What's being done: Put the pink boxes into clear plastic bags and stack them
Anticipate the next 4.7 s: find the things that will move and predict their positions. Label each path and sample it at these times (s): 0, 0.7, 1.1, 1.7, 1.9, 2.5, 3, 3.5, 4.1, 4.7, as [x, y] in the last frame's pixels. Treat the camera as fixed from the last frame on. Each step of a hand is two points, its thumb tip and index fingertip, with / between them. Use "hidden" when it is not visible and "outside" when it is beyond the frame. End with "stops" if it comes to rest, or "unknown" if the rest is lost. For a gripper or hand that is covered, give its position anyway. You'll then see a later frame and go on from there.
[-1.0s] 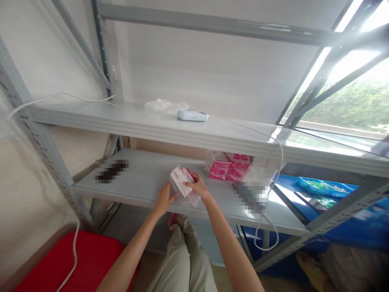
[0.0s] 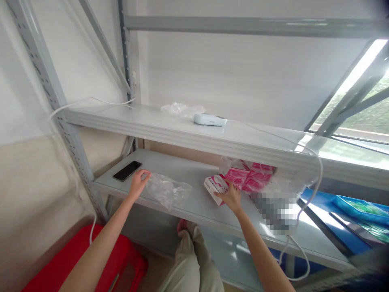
clear plastic bag: [168, 191] [180, 191] [187, 201] [178, 200] [170, 202] [159, 194] [165, 181] [163, 180] [166, 185] [167, 191]
left hand: [151, 174]/[151, 175] [163, 178]/[159, 170] [175, 192]/[173, 187] [160, 183]/[158, 183] [156, 181]/[154, 180] [141, 171]/[140, 173] [150, 164]/[150, 165] unknown
right hand: [216, 192]/[223, 180] [179, 180]/[177, 179] [187, 200]/[192, 202] [198, 197]/[190, 191] [188, 200]/[183, 204] [198, 178]/[197, 181] [193, 168]/[198, 161] [174, 187]/[176, 182] [190, 184]/[189, 186] [192, 204]/[191, 204]

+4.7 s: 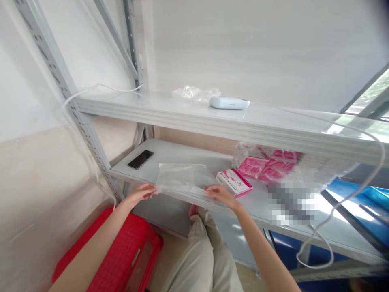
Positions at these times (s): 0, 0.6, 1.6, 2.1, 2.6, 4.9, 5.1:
pink and white box: [234, 182] [234, 182] [234, 182] [234, 182] [229, 176] hidden [163, 148]
clear plastic bag: [181, 179] [180, 181] [185, 190] [179, 188] [171, 180] stops
left hand: [156, 189]/[154, 189] [157, 186]/[154, 188] [161, 188]/[159, 191] [162, 186]/[161, 189] [151, 174]/[146, 171] [170, 170]/[168, 163] [169, 167]/[167, 159]
right hand: [207, 193]/[205, 192] [204, 191]/[204, 192] [211, 195]/[215, 210] [191, 177]/[190, 175] [224, 184]/[229, 172] unknown

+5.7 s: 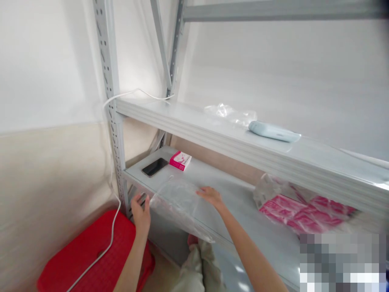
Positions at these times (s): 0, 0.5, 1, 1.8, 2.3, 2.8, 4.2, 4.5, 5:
clear plastic bag: [178, 204] [174, 197] [173, 193] [181, 192] stops
pink and white box: hidden hidden hidden hidden hidden [248, 232] [245, 230] [242, 228] [243, 226]
clear plastic bag: hidden hidden hidden hidden hidden [250, 225] [242, 245] stops
left hand: [149, 195]/[144, 192] [152, 193]/[152, 197] [149, 188]/[149, 193] [167, 166]/[170, 175] [234, 172]/[229, 183] [247, 216]/[244, 217] [222, 217]/[220, 218] [229, 204]/[228, 204] [228, 208]/[227, 203]
right hand: [198, 191]/[200, 190] [194, 185]/[192, 184] [190, 177]/[189, 178] unknown

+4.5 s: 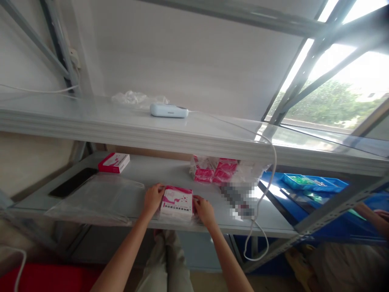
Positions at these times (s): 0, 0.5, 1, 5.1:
pink and white box: [177, 202] [179, 200] [178, 200] [111, 158]
clear plastic bag: [176, 217] [177, 216] [180, 219] [178, 195]
left hand: [163, 187]/[164, 187] [164, 191]/[165, 187] [164, 205]/[165, 196] [102, 166]/[103, 165]
right hand: [194, 198]/[192, 196] [195, 198]/[194, 190] [202, 209]/[198, 193] [114, 166]/[115, 161]

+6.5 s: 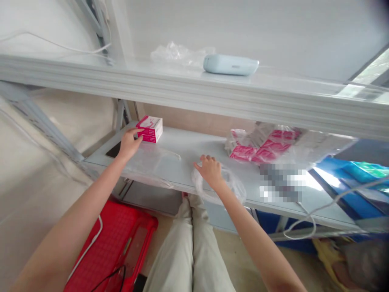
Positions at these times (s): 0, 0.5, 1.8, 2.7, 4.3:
clear plastic bag: [220, 185] [209, 179] [217, 187] [209, 198] [223, 181]
left hand: [141, 136]/[143, 131] [189, 191]/[187, 170] [194, 163]/[189, 165] [195, 172]/[191, 173] [194, 171]/[189, 168]
right hand: [195, 163]/[201, 160] [220, 168]/[215, 160] [277, 170]/[267, 168] [238, 184]/[238, 168] [257, 185]/[261, 172]

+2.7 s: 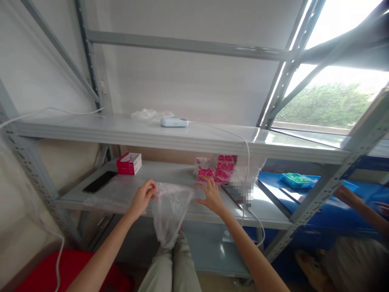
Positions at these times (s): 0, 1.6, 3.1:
clear plastic bag: [170, 209] [186, 199] [183, 196]
left hand: [157, 187]/[155, 189] [160, 191]/[158, 190] [169, 197]/[164, 202]
right hand: [197, 199]/[195, 185] [208, 196]/[212, 187] [205, 200]/[202, 198]

